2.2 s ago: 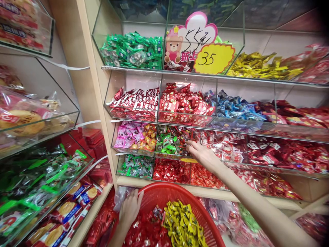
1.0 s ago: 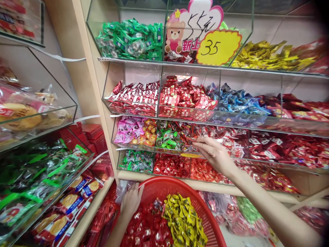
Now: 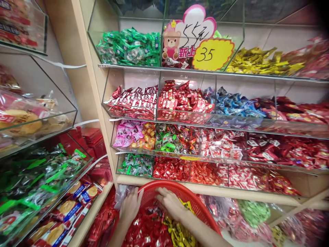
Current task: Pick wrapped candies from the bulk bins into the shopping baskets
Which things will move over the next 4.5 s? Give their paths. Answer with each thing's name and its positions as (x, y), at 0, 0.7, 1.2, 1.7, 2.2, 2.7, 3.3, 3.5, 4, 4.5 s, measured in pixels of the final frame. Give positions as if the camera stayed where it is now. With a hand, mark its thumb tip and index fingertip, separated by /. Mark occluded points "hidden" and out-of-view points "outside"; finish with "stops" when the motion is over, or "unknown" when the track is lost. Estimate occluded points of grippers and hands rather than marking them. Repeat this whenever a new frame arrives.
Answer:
red plastic basket: (167, 222) (166, 217) (166, 215) (166, 216) (166, 216) (166, 217) (167, 219) (167, 222) (168, 226) (167, 226)
handful of red and clear wrapped candies: (158, 202) (154, 209) (154, 209) (154, 209) (154, 209) (154, 209) (154, 209) (154, 209) (154, 209) hidden
handful of red and clear wrapped candies: hidden hidden hidden hidden (184, 136) (184, 138) (185, 157) (170, 183) (167, 202) (169, 200)
right hand: (159, 200)/(157, 201) (189, 143)/(185, 129) (187, 141)/(181, 126) (187, 139)/(181, 127) (187, 134)/(183, 129) (188, 139)/(181, 133) (188, 156)/(193, 148) (175, 174)/(175, 170) (169, 194)/(170, 195) (167, 194)/(172, 191)

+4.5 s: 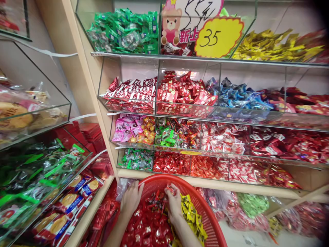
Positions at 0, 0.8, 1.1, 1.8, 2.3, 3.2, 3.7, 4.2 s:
red plastic basket: (167, 218) (167, 217) (167, 218) (167, 217) (166, 214) (165, 209) stops
handful of red and clear wrapped candies: (169, 193) (167, 196) (166, 196) (162, 195) (156, 200) stops
right hand: (167, 188)/(172, 185) (165, 190)/(170, 187) (166, 190)/(170, 187) (160, 195)/(164, 185) (161, 192)/(164, 178) (185, 128)/(183, 125) (194, 129)/(192, 130) (194, 130)/(193, 130)

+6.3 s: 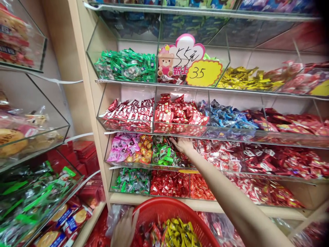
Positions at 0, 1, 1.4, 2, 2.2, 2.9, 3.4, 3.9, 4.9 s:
red plastic basket: (162, 236) (161, 233) (162, 233) (164, 241) outside outside outside stops
handful of red and clear wrapped candies: hidden (180, 145) (181, 145) (183, 147) (186, 155) (157, 230) (160, 241) outside (164, 245)
right hand: (170, 139)/(176, 135) (177, 140)/(178, 135) (180, 140)/(178, 135) (183, 148)/(180, 144) (192, 159)/(190, 154) (158, 225)/(158, 228) (161, 229)/(162, 227) (159, 237)/(159, 242) (165, 231)/(162, 234)

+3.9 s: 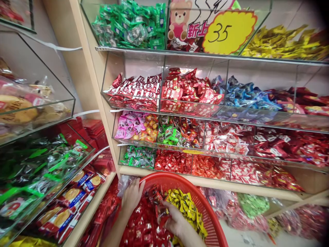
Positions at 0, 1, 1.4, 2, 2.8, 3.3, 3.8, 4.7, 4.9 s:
red plastic basket: (169, 216) (168, 215) (168, 215) (169, 214) (168, 213) (167, 211) (166, 209) (166, 205) (166, 205)
handful of red and clear wrapped candies: (162, 213) (165, 206) (173, 195) (171, 201) (167, 197) (164, 195) (160, 197) stops
right hand: (161, 200)/(161, 203) (167, 196)/(164, 198) (174, 181)/(173, 188) (169, 190)/(170, 191) (170, 189)/(171, 185) (167, 184)/(170, 183) (163, 192)/(165, 182) (191, 129)/(189, 128) (191, 129)/(190, 130)

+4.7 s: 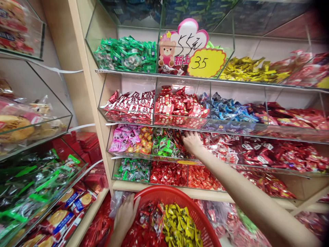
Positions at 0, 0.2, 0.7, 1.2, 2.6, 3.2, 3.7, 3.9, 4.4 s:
red plastic basket: (163, 224) (163, 224) (163, 226) (164, 231) (164, 233) (165, 235) (164, 231) (163, 228) (163, 224)
handful of red and clear wrapped candies: (184, 139) (183, 140) (183, 141) (187, 144) (160, 208) (166, 197) (161, 202) (160, 206) (160, 206)
right hand: (185, 140)/(183, 139) (184, 140)/(184, 141) (183, 140)/(183, 141) (187, 145)/(187, 142) (157, 200)/(163, 206) (161, 198)/(166, 200) (161, 198)/(161, 191) (172, 171)/(169, 172) (174, 137)/(179, 130)

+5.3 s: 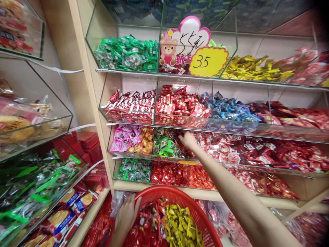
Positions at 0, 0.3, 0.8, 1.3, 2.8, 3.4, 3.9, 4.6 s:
red plastic basket: (164, 224) (165, 227) (166, 235) (168, 236) (168, 236) (165, 233) (165, 230) (164, 228)
handful of red and clear wrapped candies: (182, 139) (183, 141) (182, 146) (156, 193) (156, 208) stops
right hand: (179, 136)/(180, 132) (181, 136)/(180, 134) (186, 157)/(179, 149) (158, 199)/(152, 196) (146, 225)/(142, 221) (174, 188)/(164, 180) (184, 153)/(177, 138) (181, 149)/(173, 135)

